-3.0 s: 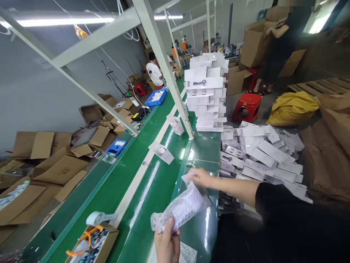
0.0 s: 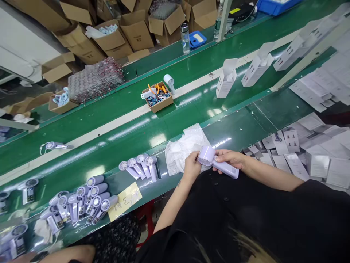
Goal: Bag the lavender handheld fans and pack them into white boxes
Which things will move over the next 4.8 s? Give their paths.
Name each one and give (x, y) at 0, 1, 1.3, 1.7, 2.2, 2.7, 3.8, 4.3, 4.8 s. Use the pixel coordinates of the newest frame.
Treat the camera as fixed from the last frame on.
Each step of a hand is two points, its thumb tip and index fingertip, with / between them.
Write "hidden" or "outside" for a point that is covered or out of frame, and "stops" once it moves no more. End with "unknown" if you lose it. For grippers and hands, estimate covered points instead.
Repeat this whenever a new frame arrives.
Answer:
lavender handheld fan: (218, 161) (232, 167) (233, 169) (263, 174) (250, 160) (240, 150) (233, 126) (229, 108) (208, 89)
bubble wrap bag: (201, 162) (218, 149) (226, 150) (264, 174) (251, 161) (242, 151) (234, 125) (229, 107) (208, 88)
white fan box: hidden hidden hidden hidden hidden (269, 159) (221, 128) (220, 109) (215, 85)
left hand: (203, 158)/(202, 156) (212, 164)/(216, 164) (228, 169)/(228, 165) (256, 176)/(251, 161) unknown
right hand: (217, 161)/(209, 157) (227, 162)/(225, 156) (232, 162)/(235, 162) (272, 174)/(270, 176) unknown

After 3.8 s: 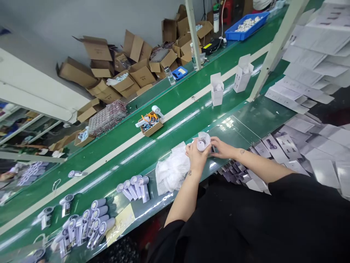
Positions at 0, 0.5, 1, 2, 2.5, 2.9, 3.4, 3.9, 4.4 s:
lavender handheld fan: (203, 143) (201, 126) (183, 113) hidden hidden hidden hidden hidden hidden
bubble wrap bag: (203, 142) (201, 126) (182, 112) hidden hidden hidden hidden hidden hidden
white fan box: (203, 144) (204, 126) (199, 105) stops
lavender handheld fan: (144, 188) (144, 188) (146, 187) (200, 163) (201, 168) (208, 165) (202, 179) (203, 190) (212, 195)
bubble wrap bag: hidden hidden hidden (168, 166) (172, 167) (181, 162) (179, 178) (188, 182) (197, 173)
left hand: (209, 146)/(202, 140) (171, 170)/(171, 167) (150, 192)/(148, 197) (170, 175)/(171, 176) (173, 172)/(176, 168) (187, 161)/(185, 160) (180, 177)/(178, 174) (184, 176)/(186, 176) (195, 188)/(198, 184)
right hand: (212, 155)/(208, 146) (203, 134)/(203, 120) (187, 117)/(187, 109) (198, 159)/(195, 160) (199, 163)/(196, 165) (206, 162)/(204, 164) (197, 178)/(193, 173) (197, 194)/(196, 181) (205, 189)/(209, 185)

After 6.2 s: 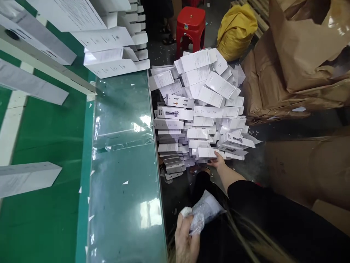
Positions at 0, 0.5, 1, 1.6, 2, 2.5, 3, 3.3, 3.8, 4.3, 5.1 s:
white fan box: (208, 153) (156, 166) (116, 202) (117, 204) (38, 218) (21, 201) stops
lavender handheld fan: outside outside outside outside outside outside outside outside outside outside (213, 258)
right hand: (214, 153)/(213, 154) (159, 238)/(147, 198) unknown

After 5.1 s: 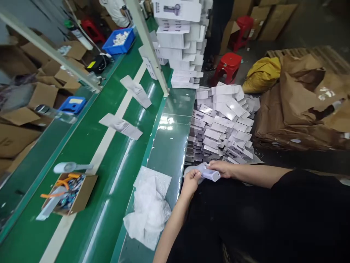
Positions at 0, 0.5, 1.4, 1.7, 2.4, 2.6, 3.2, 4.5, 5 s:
lavender handheld fan: (208, 173) (208, 139) (203, 139) (202, 139) (150, 140) (142, 150) hidden hidden hidden
bubble wrap bag: (197, 172) (200, 136) (205, 138) (204, 138) (148, 140) (140, 150) hidden hidden hidden
white fan box: hidden hidden (232, 114) (232, 115) (169, 141) (154, 147) (163, 145) (136, 159) (128, 146)
white fan box: hidden hidden (225, 116) (225, 116) (175, 128) (161, 132) (164, 133) (157, 136) (152, 149)
left hand: (200, 173)/(201, 178) (209, 136)/(209, 142) (207, 135)/(201, 134) (206, 135)/(200, 135) (145, 143)/(135, 146) (144, 147)/(136, 150) (148, 135)/(145, 135) (133, 160)/(137, 155) (111, 173)/(114, 169)
right hand: (204, 169)/(209, 168) (213, 140)/(208, 138) (236, 111)/(237, 113) (234, 111)/(235, 112) unknown

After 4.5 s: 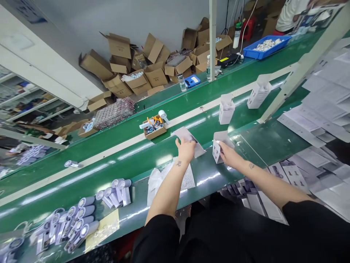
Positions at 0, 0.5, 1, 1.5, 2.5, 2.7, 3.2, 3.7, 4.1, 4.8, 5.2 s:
white fan box: (189, 141) (194, 128) (204, 120) stops
white fan box: (220, 148) (207, 153) (206, 153) (206, 153) (206, 153) (206, 153) (206, 153) (206, 153) (205, 146) (204, 150) (202, 147)
lavender handheld fan: (125, 191) (125, 191) (125, 192) (186, 179) (181, 187) (186, 189) (190, 195) (197, 196) (195, 155) (205, 151) (200, 150)
bubble wrap bag: hidden hidden hidden (171, 175) (167, 181) (168, 181) (177, 182) (196, 197) (191, 153) (204, 150) (199, 150)
left hand: (191, 148)/(196, 147) (176, 141)/(178, 140) (132, 194)/(130, 202) (168, 168)/(169, 169) (150, 187)/(150, 187) (166, 182)/(165, 183) (179, 193)/(183, 193) (187, 202)/(188, 189) (191, 154)/(189, 149) (207, 155)/(201, 148) (202, 168)/(199, 157)
right hand: (220, 154)/(215, 143) (203, 163)/(201, 153) (163, 195)/(167, 197) (185, 174)/(182, 176) (179, 182)/(177, 181) (179, 187)/(179, 184) (183, 187)/(185, 186) (201, 192)/(206, 196) (214, 163)/(210, 148) (203, 162)/(205, 148) (200, 157)/(203, 142)

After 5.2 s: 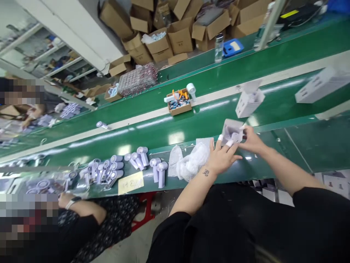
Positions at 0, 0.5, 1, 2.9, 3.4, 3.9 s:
white fan box: (232, 133) (217, 110) (226, 101) stops
lavender handheld fan: (234, 137) (213, 109) hidden hidden hidden hidden
bubble wrap bag: (234, 136) (213, 108) hidden hidden hidden hidden
lavender handheld fan: (162, 174) (162, 170) (191, 163) (233, 220) (290, 223) (269, 180)
bubble wrap bag: (175, 161) (175, 161) (174, 160) (226, 189) (286, 219) (266, 184)
left hand: (236, 156)/(234, 145) (166, 177)/(163, 182) (173, 176)/(175, 172) (235, 214)/(232, 215) unknown
right hand: (233, 144)/(239, 128) (217, 115)/(222, 104) (187, 162)/(189, 160) (232, 205)/(233, 206) (302, 230)/(297, 225) (324, 185)/(319, 188)

